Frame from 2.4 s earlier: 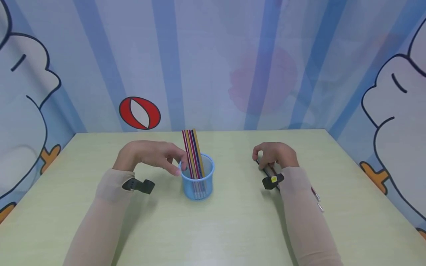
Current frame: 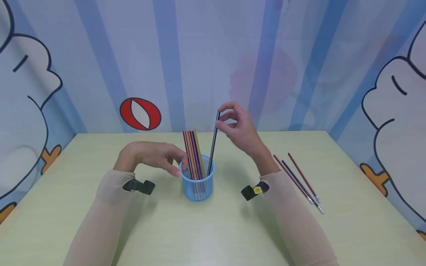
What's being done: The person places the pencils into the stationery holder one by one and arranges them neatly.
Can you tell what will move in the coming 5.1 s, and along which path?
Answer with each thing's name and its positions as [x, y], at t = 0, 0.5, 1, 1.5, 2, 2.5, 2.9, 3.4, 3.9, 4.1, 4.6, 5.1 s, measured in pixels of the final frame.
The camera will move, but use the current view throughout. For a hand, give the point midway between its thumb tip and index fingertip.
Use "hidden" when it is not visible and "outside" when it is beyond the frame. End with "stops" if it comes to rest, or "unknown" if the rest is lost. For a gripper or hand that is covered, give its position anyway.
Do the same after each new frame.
dark blue striped pencil: [212, 149] [203, 161] stops
red striped pencil: [282, 181] [282, 181] [282, 181] [282, 181] [282, 181] [278, 179] [274, 175] [262, 166] [242, 150] [234, 146] [226, 136] [211, 148]
right hand: [217, 119] [200, 133] [217, 129] [244, 137] [257, 152] [259, 160] [252, 157] [245, 142] [242, 121] [237, 116] [234, 109] [216, 118]

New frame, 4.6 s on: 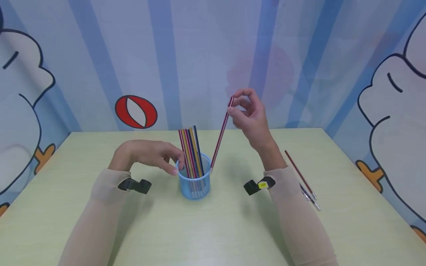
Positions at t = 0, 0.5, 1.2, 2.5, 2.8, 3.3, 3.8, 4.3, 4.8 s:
red striped pencil: [222, 134] [206, 146] [197, 160] hidden hidden hidden hidden hidden hidden
red striped pencil: [290, 177] [290, 177] [290, 177] [290, 177] [290, 177] [288, 176] [276, 175] [263, 169] [246, 158]
right hand: [230, 107] [212, 116] [192, 135] [252, 133] [261, 140] [262, 152] [255, 158] [242, 147] [240, 130]

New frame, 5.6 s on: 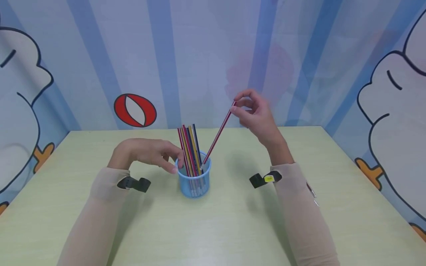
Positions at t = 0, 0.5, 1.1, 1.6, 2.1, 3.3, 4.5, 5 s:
red striped pencil: [218, 136] [202, 155] [193, 157] hidden hidden hidden hidden hidden
dark blue striped pencil: [298, 181] [298, 181] [298, 181] [298, 181] [298, 181] [287, 176] [236, 143] [231, 126]
right hand: [231, 107] [202, 125] [194, 132] [217, 131] [246, 136] [262, 157] [244, 112] [247, 98]

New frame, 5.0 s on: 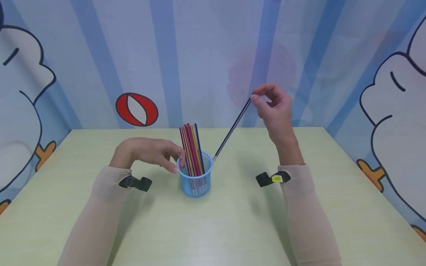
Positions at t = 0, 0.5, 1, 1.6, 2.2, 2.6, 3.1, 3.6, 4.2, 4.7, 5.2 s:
dark blue striped pencil: [234, 126] [212, 144] [203, 156] stops
red pencil with white eraser: [301, 174] [301, 174] [301, 174] [301, 174] [301, 174] [301, 174] [301, 174] [289, 173] [265, 176] [243, 171] [228, 149]
right hand: [250, 98] [220, 112] [202, 127] [214, 119] [250, 117] [264, 132] [275, 148] [264, 153] [243, 156] [225, 146] [235, 117]

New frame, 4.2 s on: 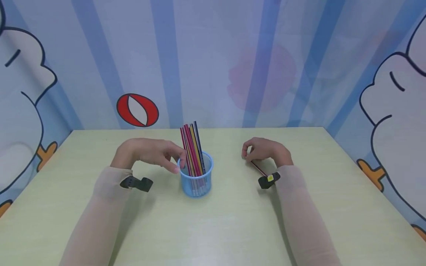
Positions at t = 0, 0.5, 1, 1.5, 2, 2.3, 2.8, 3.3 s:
red pencil with white eraser: [266, 176] [244, 171] [229, 149] [218, 136] [196, 156] [193, 158] stops
right hand: [244, 156] [226, 146] [235, 117] [233, 105] [200, 125] [190, 131] [191, 136] [195, 136]

